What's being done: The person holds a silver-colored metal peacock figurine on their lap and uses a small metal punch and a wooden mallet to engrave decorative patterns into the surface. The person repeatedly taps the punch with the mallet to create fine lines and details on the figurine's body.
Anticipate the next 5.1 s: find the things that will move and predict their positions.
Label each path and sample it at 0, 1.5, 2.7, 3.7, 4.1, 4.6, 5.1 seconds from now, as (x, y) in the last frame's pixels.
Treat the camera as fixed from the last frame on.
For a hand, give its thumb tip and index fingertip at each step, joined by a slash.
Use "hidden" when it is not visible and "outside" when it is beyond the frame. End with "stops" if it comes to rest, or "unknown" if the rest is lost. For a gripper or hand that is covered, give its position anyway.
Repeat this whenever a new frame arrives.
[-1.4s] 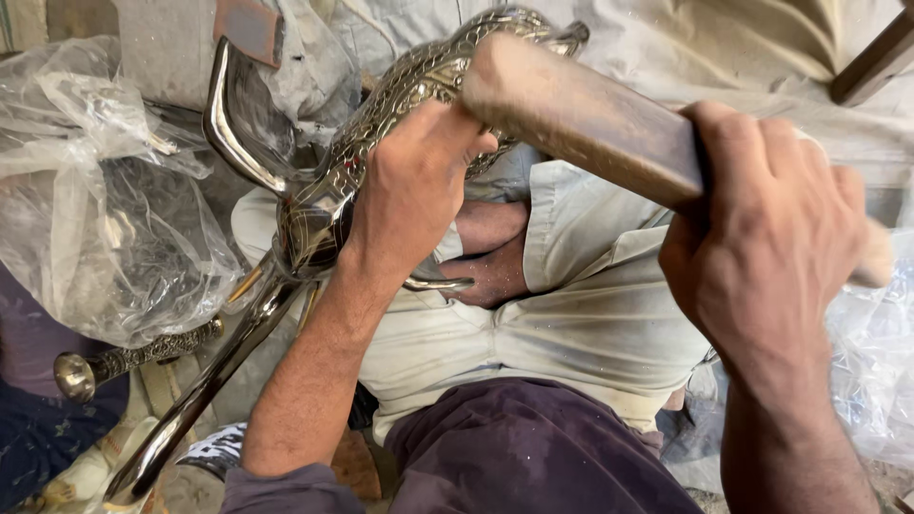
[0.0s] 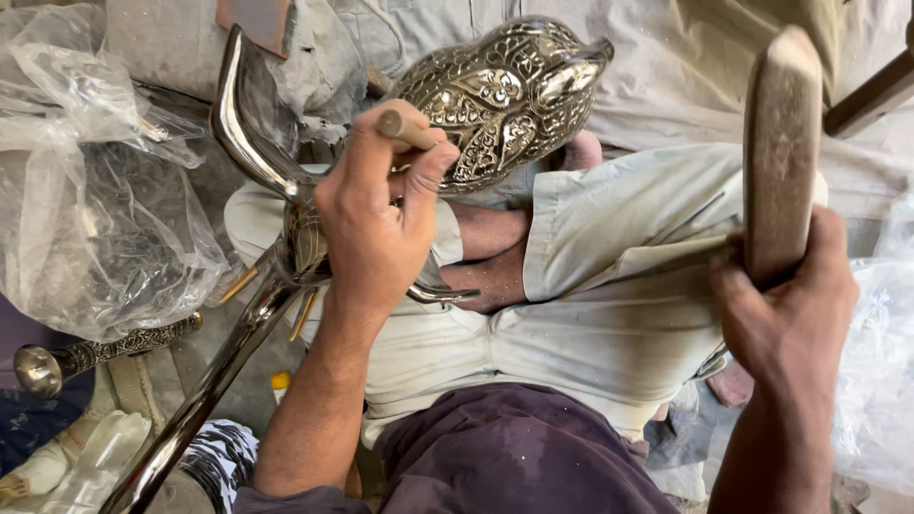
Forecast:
wooden mallet stick: (781, 178) (724, 126) (782, 226) (790, 231) (796, 246) (671, 258) (695, 174)
small metal punch: (411, 134) hidden (324, 283) (40, 288) outside (499, 74) (426, 106)
left hand: (451, 142)/(428, 124) (517, 144)/(510, 111) (376, 272)/(338, 258) (232, 296)/(191, 288) outside (510, 167)/(480, 104) (472, 128)/(443, 115)
right hand: (733, 260)/(774, 224) (773, 151)/(822, 88) (717, 262)/(746, 259) (722, 260)/(757, 244) (725, 274)/(758, 271) (614, 296)/(663, 254) (645, 253)/(724, 169)

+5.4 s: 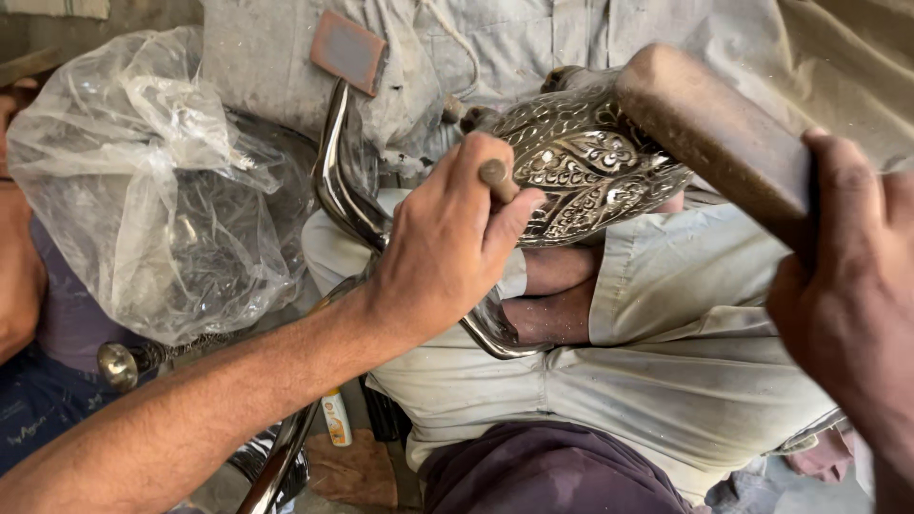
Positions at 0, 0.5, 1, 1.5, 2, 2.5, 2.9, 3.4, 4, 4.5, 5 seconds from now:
wooden mallet stick: (757, 164) (727, 215) outside (680, 309) (721, 285) (795, 254) (738, 237) (687, 270) (722, 253) (778, 268) (712, 258)
small metal punch: (500, 183) (557, 181) (619, 179) (644, 233) (649, 199) (646, 200) (614, 173) (634, 202) (635, 184) (640, 184) (642, 184)
left hand: (534, 196)/(506, 185) (535, 217)/(516, 189) (578, 212)/(603, 168) (602, 233)/(630, 206) (595, 203)/(652, 170) (614, 255)/(668, 189) (587, 193)/(614, 165) (592, 190)/(636, 180) (585, 201)/(628, 172) (582, 188)/(615, 172) (590, 186)/(618, 167)
right hand: (826, 229)/(835, 139) (912, 244)/(855, 104) (862, 311)/(891, 208) (650, 360)/(724, 301) (684, 352)/(756, 271) (672, 325)/(769, 260) (724, 326)/(796, 231) (678, 345)/(766, 279) (704, 335)/(774, 259) (714, 337)/(782, 285) (718, 340)/(785, 272)

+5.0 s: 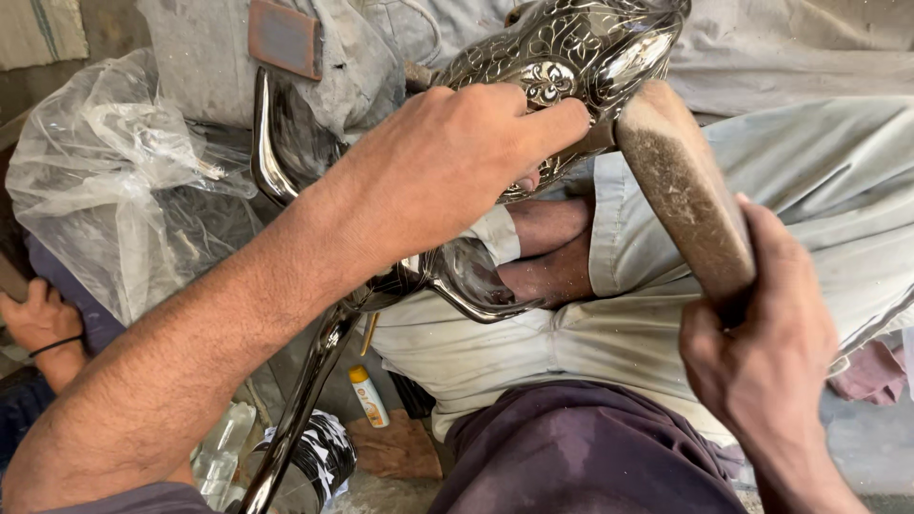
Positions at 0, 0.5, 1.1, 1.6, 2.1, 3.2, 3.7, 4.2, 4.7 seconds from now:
wooden mallet stick: (697, 207) (766, 199) (712, 199) (710, 191) (744, 183) (864, 162) (834, 208) (859, 154) (855, 131)
small metal punch: (588, 140) (578, 136) (574, 131) (570, 129) (569, 132) (559, 126) stops
left hand: (533, 151)/(558, 126) (529, 147)/(558, 122) (530, 159)/(554, 115) (538, 160)/(543, 118) (533, 158)/(546, 120) (526, 158)/(532, 122) (525, 166)/(531, 124) (526, 166)/(535, 117) (532, 174)/(544, 114)
right hand: (713, 297)/(777, 213) (710, 274)/(790, 206) (750, 281)/(828, 197) (769, 272)/(814, 212) (726, 276)/(795, 200) (723, 259)/(852, 183) (727, 262)/(825, 207) (737, 261)/(837, 180) (753, 266)/(820, 167)

